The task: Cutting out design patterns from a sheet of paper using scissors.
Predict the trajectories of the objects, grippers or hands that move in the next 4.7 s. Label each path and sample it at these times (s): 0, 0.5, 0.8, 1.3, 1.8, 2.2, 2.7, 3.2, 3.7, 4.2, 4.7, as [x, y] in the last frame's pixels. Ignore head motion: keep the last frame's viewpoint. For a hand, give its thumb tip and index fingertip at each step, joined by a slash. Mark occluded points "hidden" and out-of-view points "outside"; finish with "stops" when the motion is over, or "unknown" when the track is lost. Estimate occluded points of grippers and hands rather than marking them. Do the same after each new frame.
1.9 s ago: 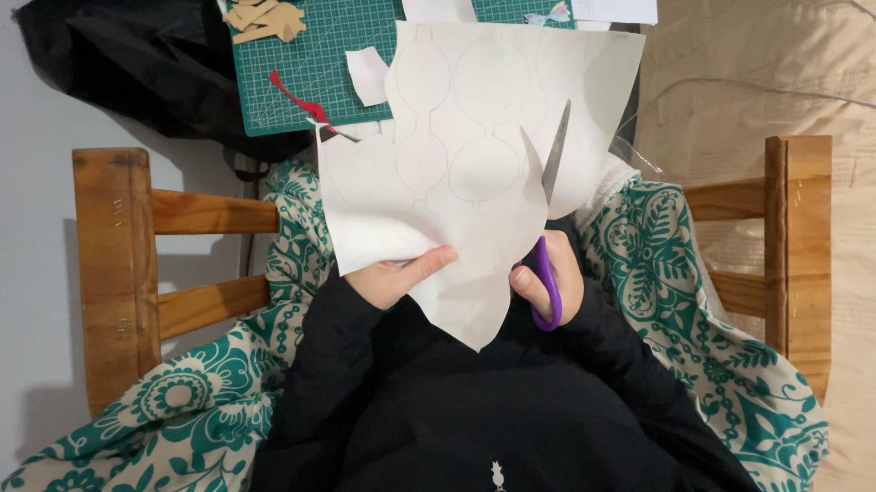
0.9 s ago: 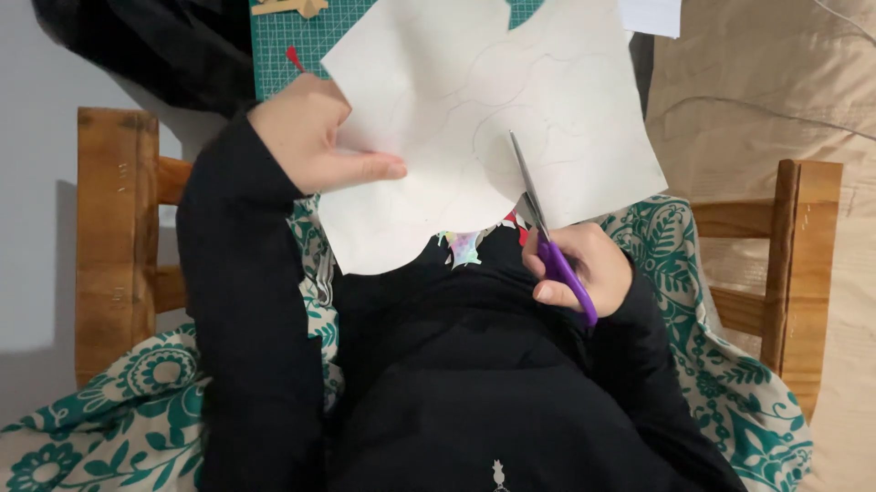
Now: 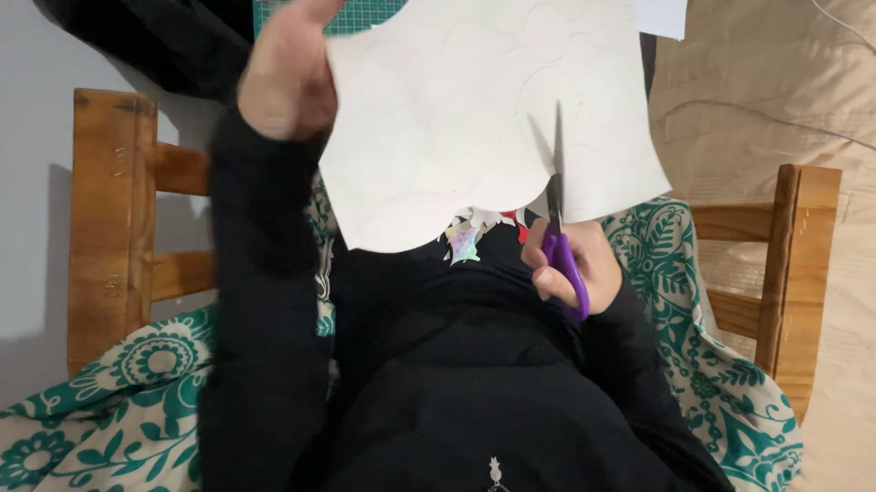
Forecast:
purple-handled scissors: [556, 219] [536, 213] [531, 203] [537, 213] [547, 195] [546, 192] [550, 188] [551, 188] [551, 189] [554, 190] [545, 196]
white paper sheet with traced patterns: [493, 116] [535, 96] [526, 82] [538, 63] [621, 74] [640, 83] [652, 85] [646, 81] [646, 79] [649, 77] [608, 78]
left hand: [295, 44]/outside [534, 175]/[510, 211] [529, 139]/[509, 192] [511, 105]/[488, 147] [530, 136]/[489, 172] [526, 128]/[487, 166] [540, 130]/[505, 162] [541, 137]/[511, 164] [540, 139]/[514, 169] [544, 141]/[521, 163] [548, 149]/[529, 180]
right hand: [533, 270]/[542, 275] [487, 250]/[504, 246] [489, 247]/[498, 246] [528, 269]/[525, 271] [547, 262]/[533, 246] [528, 253]/[536, 244] [531, 252]/[538, 236] [528, 252]/[540, 234] [526, 250]/[542, 240] [526, 250]/[545, 242] [519, 257]/[513, 248]

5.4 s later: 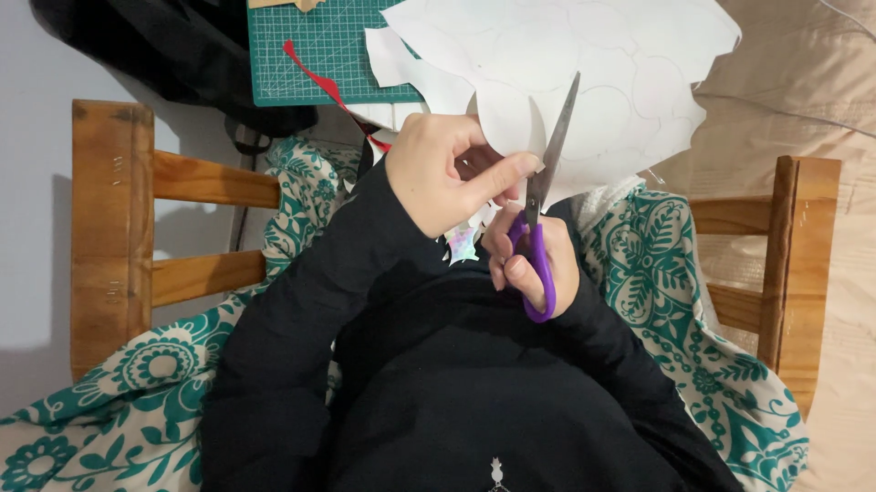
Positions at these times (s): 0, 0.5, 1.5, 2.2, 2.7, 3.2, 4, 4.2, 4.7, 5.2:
white paper sheet with traced patterns: [582, 85] [583, 85] [556, 74] [573, 79] [594, 84] [591, 87] [593, 97] [591, 97] [586, 101] [590, 105]
left hand: [535, 157]/[514, 185] [523, 152]/[505, 132] [533, 162]/[498, 102] [532, 166]/[499, 111] [541, 167]/[514, 100] [531, 166]/[507, 101] [530, 165]/[507, 108] [527, 165]/[513, 99] [527, 160]/[516, 89] [527, 166]/[520, 73]
right hand: [510, 263]/[502, 261] [499, 259]/[509, 262] [515, 275]/[513, 260] [516, 275]/[521, 269] [523, 274]/[517, 258] [518, 271]/[526, 265] stops

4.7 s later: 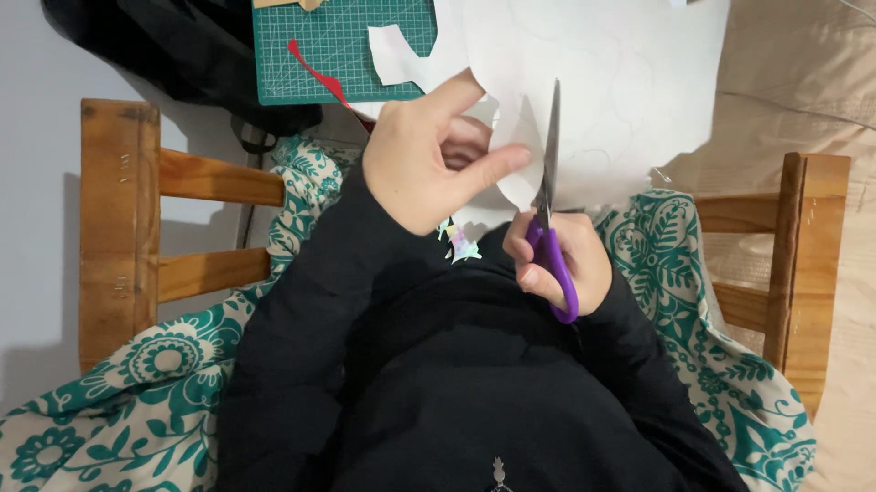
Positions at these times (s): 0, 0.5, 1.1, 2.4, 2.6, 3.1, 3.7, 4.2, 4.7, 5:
white paper sheet with traced patterns: [589, 98] [593, 103] [602, 108] [608, 109] [612, 109] [605, 109] [610, 115] [603, 119] [599, 114] [583, 118]
left hand: [529, 159]/[518, 87] [530, 165]/[522, 71] [528, 159]/[529, 62] [531, 162]/[545, 70] [529, 167]/[549, 72] [531, 170]/[534, 98] [522, 168]/[560, 84] [524, 169]/[556, 93] [525, 167]/[554, 58] [523, 155]/[491, 79]
right hand: [517, 271]/[527, 265] [523, 269]/[531, 260] [526, 270]/[531, 264] [531, 269]/[538, 259] [533, 267]/[538, 256] [526, 268]/[546, 259] [530, 268]/[548, 252] [526, 270]/[553, 255] [524, 264]/[548, 256] [508, 264]/[533, 256]

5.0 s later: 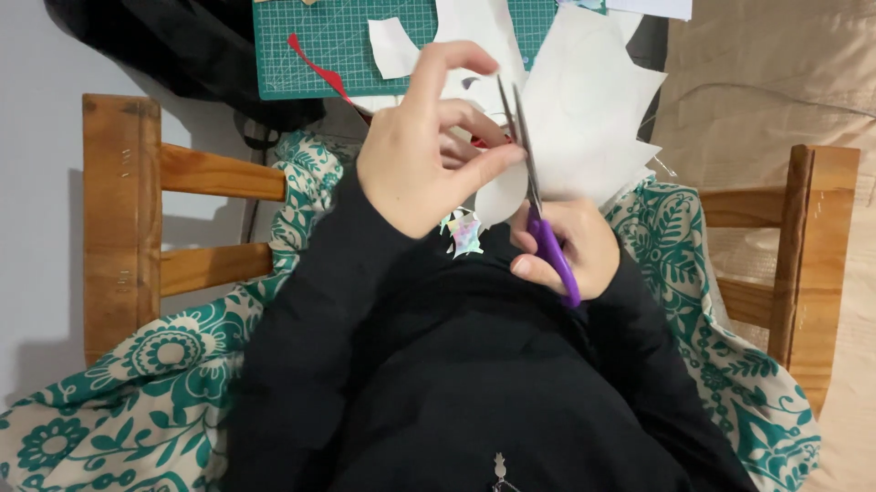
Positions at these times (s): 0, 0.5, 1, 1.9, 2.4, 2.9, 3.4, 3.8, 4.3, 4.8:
white paper sheet with traced patterns: [582, 116] [583, 114] [586, 116] [595, 112] [613, 113] [617, 114] [626, 103] [620, 98] [613, 98] [624, 110]
left hand: [522, 154]/[488, 78] [514, 149]/[509, 154] [521, 167]/[526, 162] [529, 161]/[523, 158] [538, 141]/[516, 171] [535, 140]/[513, 169] [537, 140]/[543, 167] [530, 139]/[545, 151] [527, 142]/[540, 151] [537, 141]/[539, 171]
right hand: [508, 263]/[534, 255] [499, 259]/[520, 255] [496, 263]/[501, 255] [490, 259]/[504, 252] [492, 246]/[511, 238] [494, 243]/[514, 239] [490, 251]/[505, 254] [487, 249]/[492, 255] [493, 245]/[501, 258] [493, 246]/[506, 252]

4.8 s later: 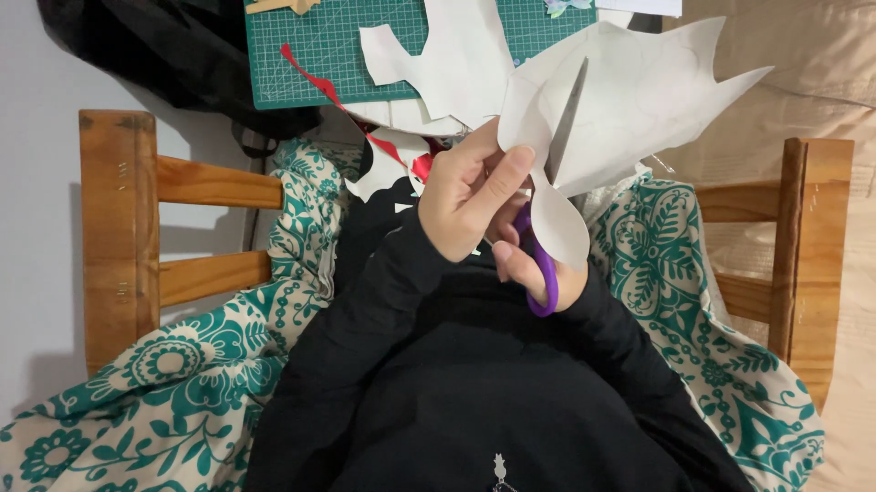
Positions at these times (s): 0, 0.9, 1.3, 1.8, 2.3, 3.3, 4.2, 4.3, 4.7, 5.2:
white paper sheet with traced patterns: [613, 107] [612, 118] [607, 118] [597, 131] [592, 131] [583, 150] [572, 162] [572, 161] [567, 168] [564, 173]
left hand: [527, 139]/[531, 170] [518, 145]/[520, 182] [511, 149]/[511, 188] [524, 147]/[513, 199] [517, 151]/[502, 196] [514, 144]/[497, 192] [526, 150]/[497, 195] [519, 151]/[492, 194] [519, 148]/[502, 190] [530, 158]/[515, 201]
right hand: [489, 246]/[501, 251] [496, 245]/[513, 254] [498, 242]/[515, 264] [498, 243]/[519, 251] [496, 240]/[521, 254] [499, 246]/[517, 251] [500, 242]/[523, 242] [501, 246]/[523, 250] [508, 247]/[531, 257] [510, 251]/[530, 248]

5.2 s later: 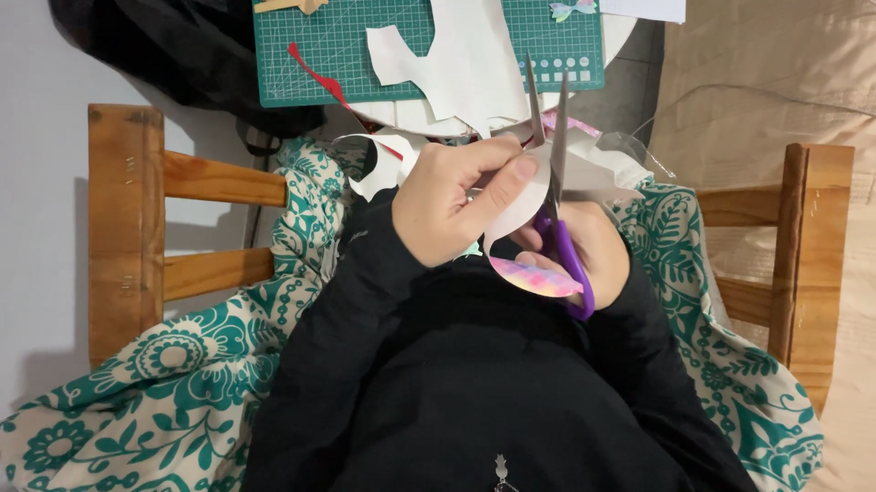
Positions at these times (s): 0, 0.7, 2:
right hand: [513, 252]/[533, 250] [516, 245]/[537, 262] [490, 236]/[502, 269]

